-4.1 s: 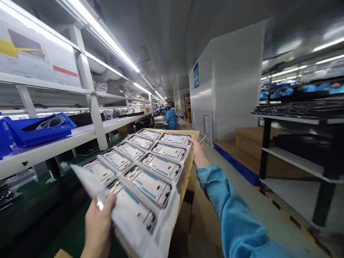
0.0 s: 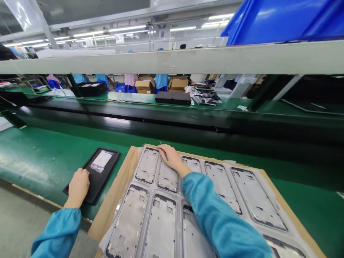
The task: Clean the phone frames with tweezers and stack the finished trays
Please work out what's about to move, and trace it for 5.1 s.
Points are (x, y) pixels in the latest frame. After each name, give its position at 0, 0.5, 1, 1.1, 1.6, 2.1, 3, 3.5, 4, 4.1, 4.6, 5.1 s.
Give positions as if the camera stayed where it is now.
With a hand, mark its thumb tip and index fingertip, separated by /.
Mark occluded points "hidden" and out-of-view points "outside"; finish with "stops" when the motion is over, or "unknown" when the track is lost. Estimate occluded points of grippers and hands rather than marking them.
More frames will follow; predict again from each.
metal tweezers: (163, 150) (165, 142) (160, 239) (156, 233) (161, 223) (208, 182) (237, 173) (230, 164) (205, 166) (197, 173) (199, 189) (192, 189)
silver phone frame: (147, 166) (147, 166) (147, 166) (147, 166) (147, 166) (147, 166) (117, 158) (120, 155) (126, 151) (135, 171) (144, 205) (142, 212)
left hand: (91, 172)/(90, 174) (97, 160)/(97, 159) (100, 185)/(105, 186) (101, 191)/(104, 192) (108, 193)/(110, 195) (135, 156)/(140, 155) (147, 154)/(144, 148) unknown
right hand: (156, 152)/(156, 148) (159, 140)/(157, 139) (135, 236)/(123, 226) (132, 231)/(122, 224) (128, 220)/(126, 222) (164, 170)/(170, 175) (197, 153)/(202, 160) (192, 152)/(199, 158) (170, 159)/(176, 164) (162, 166)/(168, 170) (161, 178)/(162, 183) (160, 179)/(155, 183)

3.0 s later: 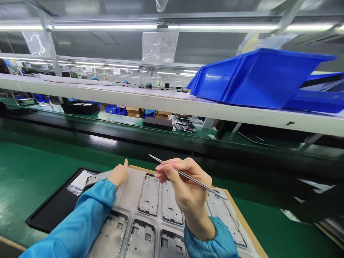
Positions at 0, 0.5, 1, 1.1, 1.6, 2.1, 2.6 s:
metal tweezers: (185, 176) (183, 171) (171, 174) (167, 179) (166, 190) (163, 191) (161, 205)
silver phone frame: (101, 177) (106, 173) (113, 168) (121, 186) (126, 214) (124, 218) (124, 218)
right hand: (165, 164)/(168, 168) (162, 163)/(166, 167) (149, 169)/(153, 172) (143, 176)/(147, 178) (142, 186)/(142, 187) (141, 187)/(137, 188) (140, 190)/(138, 196)

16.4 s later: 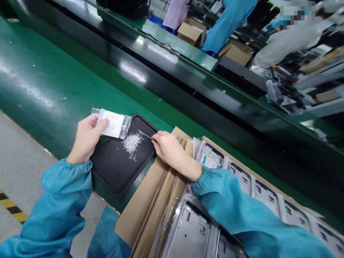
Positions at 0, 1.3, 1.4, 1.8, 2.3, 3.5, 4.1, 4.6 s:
metal tweezers: (147, 136) (140, 134) (140, 134) (139, 139) (140, 145) (141, 144) (152, 139) (145, 146)
right hand: (152, 143)/(154, 145) (144, 140)/(148, 142) (143, 141)/(148, 143) (142, 145)/(147, 148) (142, 149)/(147, 152) (146, 150)/(150, 152) (155, 147)/(160, 146) (150, 153)/(155, 154)

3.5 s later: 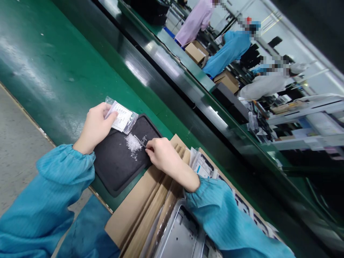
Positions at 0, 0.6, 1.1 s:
metal tweezers: (142, 143) (153, 140) (145, 146)
right hand: (145, 151)/(149, 153) (155, 149)/(159, 149) (149, 154)/(153, 156)

